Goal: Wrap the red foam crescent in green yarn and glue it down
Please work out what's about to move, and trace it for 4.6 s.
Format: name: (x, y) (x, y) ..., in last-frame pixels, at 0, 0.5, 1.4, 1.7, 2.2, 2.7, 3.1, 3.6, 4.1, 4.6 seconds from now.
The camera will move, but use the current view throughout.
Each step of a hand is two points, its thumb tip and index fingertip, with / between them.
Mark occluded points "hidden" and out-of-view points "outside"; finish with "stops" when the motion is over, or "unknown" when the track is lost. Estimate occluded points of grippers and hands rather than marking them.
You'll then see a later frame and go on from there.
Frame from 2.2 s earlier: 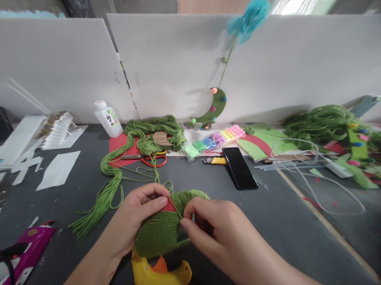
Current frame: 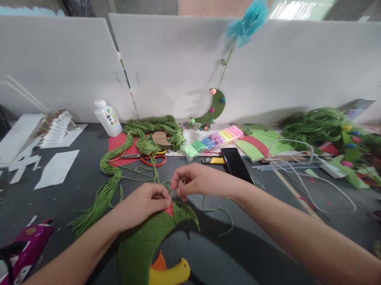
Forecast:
red foam crescent wrapped in green yarn: (154, 230) (155, 236) (150, 232) (153, 239) (148, 234) (150, 235) (157, 261) (151, 246) (150, 241) (154, 251)
green yarn strand: (220, 210) (229, 220) (225, 217) (227, 236) (184, 232) (183, 235) (226, 219) (214, 222) (215, 229) (212, 227)
left hand: (174, 203)/(170, 209) (173, 207)/(169, 214) (165, 200)/(163, 201) (170, 206)/(167, 210) (167, 200)/(165, 205) (168, 201)/(166, 205) (179, 229)/(176, 232) (173, 215)/(170, 219) (171, 207)/(166, 212) (173, 219)/(171, 225)
right hand: (181, 194)/(174, 196) (181, 197)/(184, 201) (176, 228)/(173, 237) (184, 234)/(183, 238) (193, 253)/(189, 258) (192, 263)/(190, 268) (184, 231)/(185, 231) (178, 207)/(179, 213) (176, 212)/(176, 220) (177, 202)/(180, 208)

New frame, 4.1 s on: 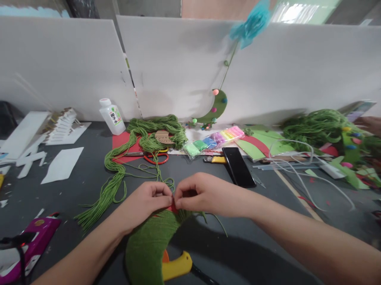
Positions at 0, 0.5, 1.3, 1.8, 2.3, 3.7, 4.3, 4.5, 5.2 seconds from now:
red foam crescent wrapped in green yarn: (156, 231) (160, 240) (156, 238) (159, 230) (161, 226) (160, 180) (166, 179) (168, 182) (169, 180)
green yarn strand: (218, 220) (216, 218) hidden hidden hidden hidden hidden (156, 202) hidden
left hand: (176, 201)/(171, 205) (178, 211)/(176, 217) (177, 206)/(176, 211) (177, 202)/(177, 204) (175, 191)/(168, 203) (153, 186)/(152, 193) (155, 190)/(152, 203) (155, 189)/(153, 202) (156, 191)/(156, 201)
right hand: (181, 205)/(181, 212) (182, 195)/(185, 201) (185, 214)/(185, 225) (191, 219)/(181, 221) (190, 215)/(182, 218) (161, 193)/(159, 190) (161, 197)/(161, 199) (160, 207)/(162, 210) (165, 196)/(166, 199)

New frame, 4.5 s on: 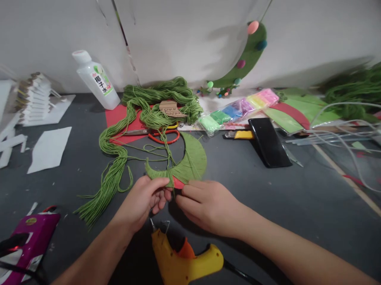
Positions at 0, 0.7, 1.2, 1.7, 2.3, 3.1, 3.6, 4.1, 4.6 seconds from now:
red foam crescent wrapped in green yarn: (188, 169) (190, 166) (187, 167) (187, 183) (193, 190) (193, 204) (194, 203) (184, 193) (172, 188)
green yarn strand: (174, 195) hidden hidden hidden (205, 175) (186, 189) (194, 175) (184, 179) (175, 171)
left hand: (171, 179)/(171, 197) (173, 181)/(175, 195) (176, 187)/(178, 203) (176, 195)/(175, 203) (180, 195)/(177, 206) (174, 191)/(169, 193) (172, 187)/(169, 191) (165, 185)/(165, 187) (159, 171)/(155, 172)
right hand: (181, 202)/(183, 204) (188, 190)/(189, 193) (191, 181)/(187, 183) (188, 180)/(179, 172) (196, 175)/(179, 175) (191, 185)/(194, 187) (196, 145)/(197, 149) (186, 165)/(188, 170) (189, 178)/(187, 182)

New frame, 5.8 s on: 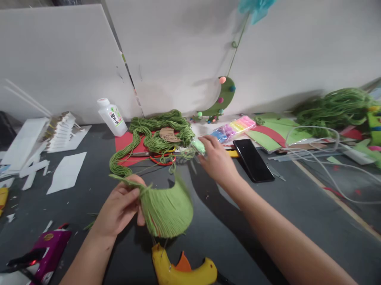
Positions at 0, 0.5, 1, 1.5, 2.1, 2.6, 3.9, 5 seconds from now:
red foam crescent wrapped in green yarn: (167, 210) (173, 218) (161, 167) (168, 171) (169, 175) (171, 176) (172, 183) (172, 181)
green yarn strand: (182, 162) (171, 191) (190, 221) (189, 222) (195, 228) (196, 230) stops
left hand: (141, 191)/(142, 189) (156, 194)/(155, 196) (142, 182)/(138, 183) (156, 187)/(149, 187) (156, 192)/(148, 190) (162, 192)/(158, 189) (163, 197)/(164, 202) (168, 201)/(168, 202)
right hand: (198, 157)/(191, 147) (181, 190)/(179, 191) (214, 188)/(221, 196) (166, 195)/(167, 204) (173, 204)/(175, 215) (167, 194)/(170, 197) (168, 197)/(180, 204) (170, 201)/(169, 205)

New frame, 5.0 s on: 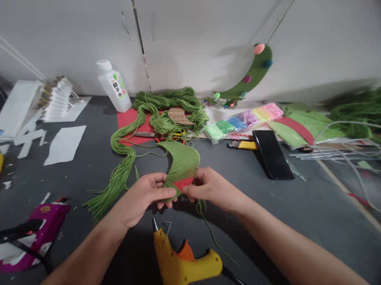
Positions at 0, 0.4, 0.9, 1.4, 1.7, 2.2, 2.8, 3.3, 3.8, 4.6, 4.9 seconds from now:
red foam crescent wrapped in green yarn: (183, 168) (183, 168) (178, 164) (175, 161) (178, 165) (181, 163) (180, 165) (172, 167) (164, 170) (163, 174) (166, 176)
green yarn strand: (208, 227) (208, 226) (207, 224) (212, 221) (213, 223) (213, 234) (178, 196) (185, 200) (200, 232) (198, 219) (198, 216)
left hand: (178, 190)/(177, 191) (178, 190)/(178, 190) (175, 178)/(175, 185) (172, 176)/(172, 178) (174, 177)/(173, 183) (163, 169)/(166, 181) (166, 173)/(168, 175) (161, 171)/(161, 180) (163, 176)/(161, 193) (165, 175)/(162, 186) (167, 179)/(165, 188)
right hand: (181, 191)/(179, 195) (184, 193)/(178, 195) (181, 187)/(180, 194) (177, 180)/(179, 191) (175, 183)/(173, 185) (179, 179)/(177, 184) (174, 179)/(172, 180) (173, 194)/(166, 194) (167, 197)/(162, 210) (172, 178)/(174, 184) (174, 174)/(175, 178)

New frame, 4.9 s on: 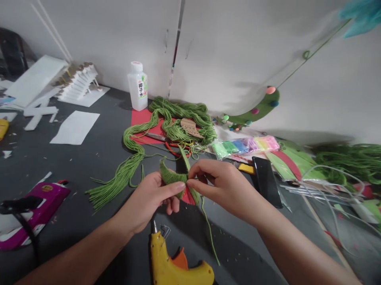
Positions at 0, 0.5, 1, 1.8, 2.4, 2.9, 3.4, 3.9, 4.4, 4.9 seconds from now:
red foam crescent wrapped in green yarn: (185, 180) (188, 190) (189, 195) (192, 201) (186, 177) (192, 176) (191, 175) (193, 177) (194, 176) (196, 187)
green yarn strand: (208, 223) (211, 224) (212, 225) (201, 172) (211, 174) (224, 187) (197, 211) (192, 237) (199, 249) (181, 204)
left hand: (186, 183)/(182, 191) (186, 192)/(185, 197) (185, 194)/(183, 197) (180, 199)/(182, 208) (173, 172)/(166, 176) (176, 174)/(169, 183) (173, 171)/(167, 175) (178, 174)/(171, 178) (182, 176)/(177, 182) (187, 185)/(179, 192)
right hand: (192, 180)/(192, 184) (191, 183)/(199, 189) (190, 188)/(200, 195) (191, 165)/(187, 169) (197, 217)/(179, 221) (185, 201)/(181, 186) (201, 239)/(197, 245) unknown

